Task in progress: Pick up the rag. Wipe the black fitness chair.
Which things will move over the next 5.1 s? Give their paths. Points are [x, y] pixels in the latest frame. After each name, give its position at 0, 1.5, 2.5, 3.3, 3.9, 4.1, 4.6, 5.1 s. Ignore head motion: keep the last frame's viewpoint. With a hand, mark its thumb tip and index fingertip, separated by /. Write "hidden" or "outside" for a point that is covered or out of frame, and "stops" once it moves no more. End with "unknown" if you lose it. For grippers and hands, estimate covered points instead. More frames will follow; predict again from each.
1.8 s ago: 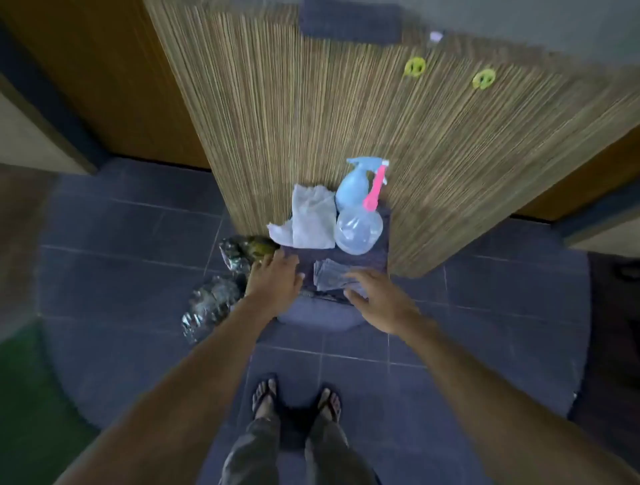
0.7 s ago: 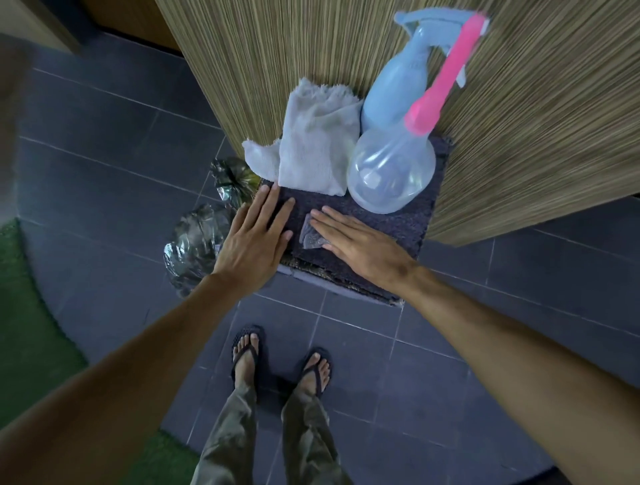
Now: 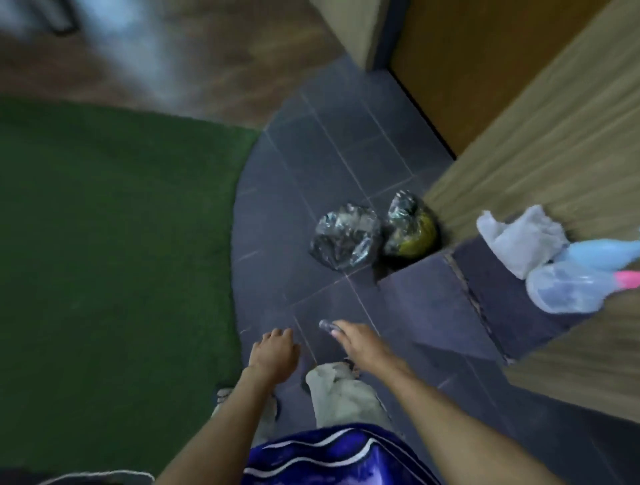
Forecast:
small gray folded rag: [330, 327] outside outside hidden hidden hidden hidden hidden
left hand: [297, 343]/[288, 339] outside outside unknown
right hand: [334, 330]/[335, 331] outside outside unknown

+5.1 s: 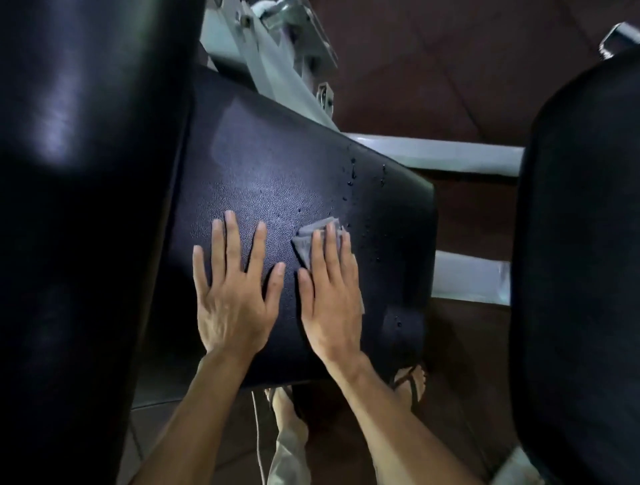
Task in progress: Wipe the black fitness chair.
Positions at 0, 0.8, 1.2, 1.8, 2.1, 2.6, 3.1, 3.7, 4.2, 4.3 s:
small gray folded rag: [326, 256] [414, 291] [318, 270] [323, 294] [413, 188] [415, 237] [391, 268] [319, 256] [260, 159] [237, 185]
left hand: [274, 265]/[253, 227] [276, 265]/[255, 225] [275, 264]/[256, 224] [270, 263]/[255, 224] [274, 264]/[257, 225] [273, 264]/[256, 226] [272, 263]/[256, 225] [276, 261]/[251, 224] [293, 151]/[286, 113] [260, 178]/[247, 140]
right hand: [307, 267]/[325, 232] [401, 302]/[425, 279] [310, 298]/[316, 259] [318, 327]/[320, 288] [407, 181]/[419, 172] [410, 236]/[432, 223] [383, 273]/[396, 244] [375, 259]/[397, 231] [380, 263]/[400, 235] [378, 263]/[399, 235]

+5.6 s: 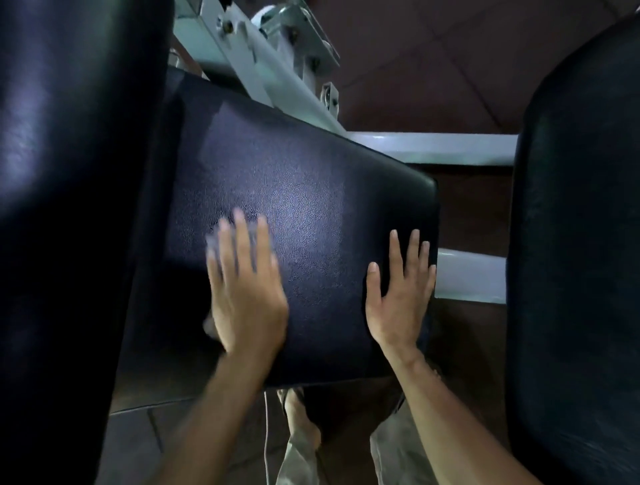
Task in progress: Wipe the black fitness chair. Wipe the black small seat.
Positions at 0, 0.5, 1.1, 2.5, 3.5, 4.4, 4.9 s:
small gray folded rag: [232, 274] [248, 178] [329, 260] [423, 241] [352, 290] outside outside
left hand: [270, 258]/[256, 221] [273, 165]/[263, 129] [335, 262]/[324, 220] [279, 261]/[260, 223] [280, 261]/[260, 222] outside/[341, 484] outside
right hand: [377, 264]/[398, 235] [378, 264]/[399, 234] [397, 269]/[414, 241] [413, 235]/[438, 223] [326, 323]/[345, 278] outside outside

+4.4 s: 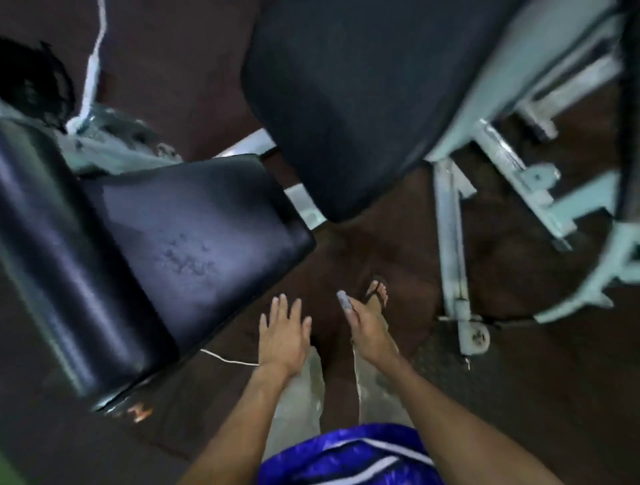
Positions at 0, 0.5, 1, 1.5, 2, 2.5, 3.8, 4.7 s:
small gray folded rag: [345, 302] outside outside outside outside outside outside outside
left hand: [307, 316]/[297, 298] [522, 462]/[496, 440] outside outside outside outside outside outside
right hand: [349, 308]/[343, 298] outside outside outside outside outside outside outside

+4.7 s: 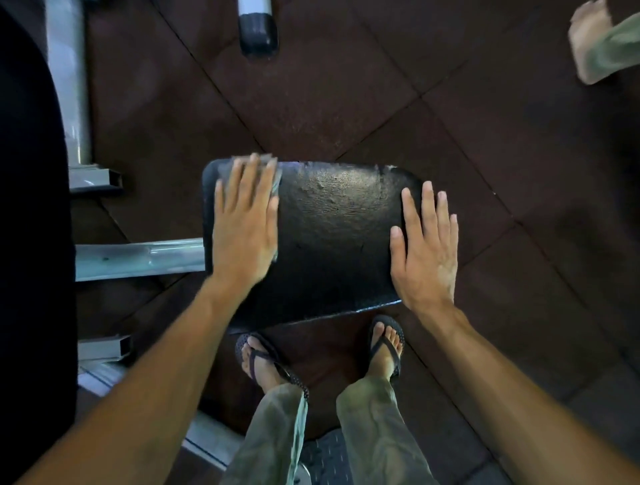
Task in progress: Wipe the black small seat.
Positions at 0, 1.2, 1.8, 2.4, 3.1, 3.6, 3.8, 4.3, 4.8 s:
small gray folded rag: [255, 200] [271, 264] [308, 253] [337, 242] [374, 252] [352, 254] [414, 216] [358, 301] outside
left hand: [266, 197]/[261, 164] [298, 275]/[282, 239] [334, 266]/[320, 230] [361, 253]/[347, 217] [279, 235]/[266, 200] [280, 235]/[266, 199] [282, 235]/[266, 199] [305, 293]/[293, 255] outside
right hand: [400, 228]/[413, 192] [398, 230]/[413, 194] [398, 230]/[413, 194] [400, 230]/[413, 195] [354, 278]/[356, 238] [333, 289]/[336, 246] [376, 228]/[403, 186] [358, 332]/[348, 289] outside

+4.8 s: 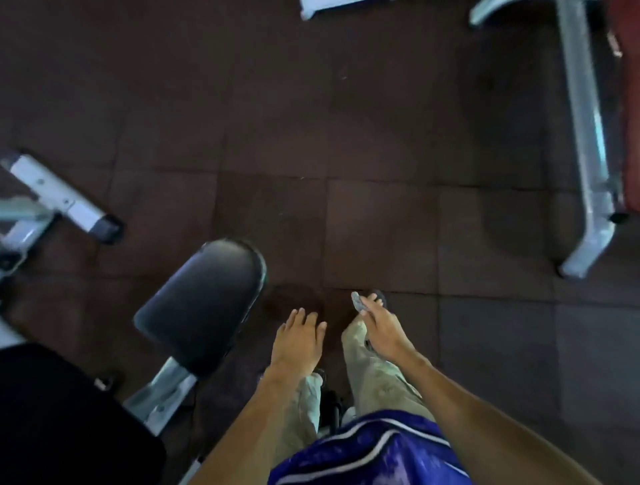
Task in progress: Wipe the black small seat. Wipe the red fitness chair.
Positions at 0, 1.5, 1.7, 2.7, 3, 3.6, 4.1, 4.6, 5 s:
small gray folded rag: [358, 302] outside outside outside outside outside outside outside outside
left hand: [322, 322]/[314, 311] outside outside outside outside outside outside outside outside
right hand: [365, 312]/[361, 299] outside outside outside outside outside outside outside outside

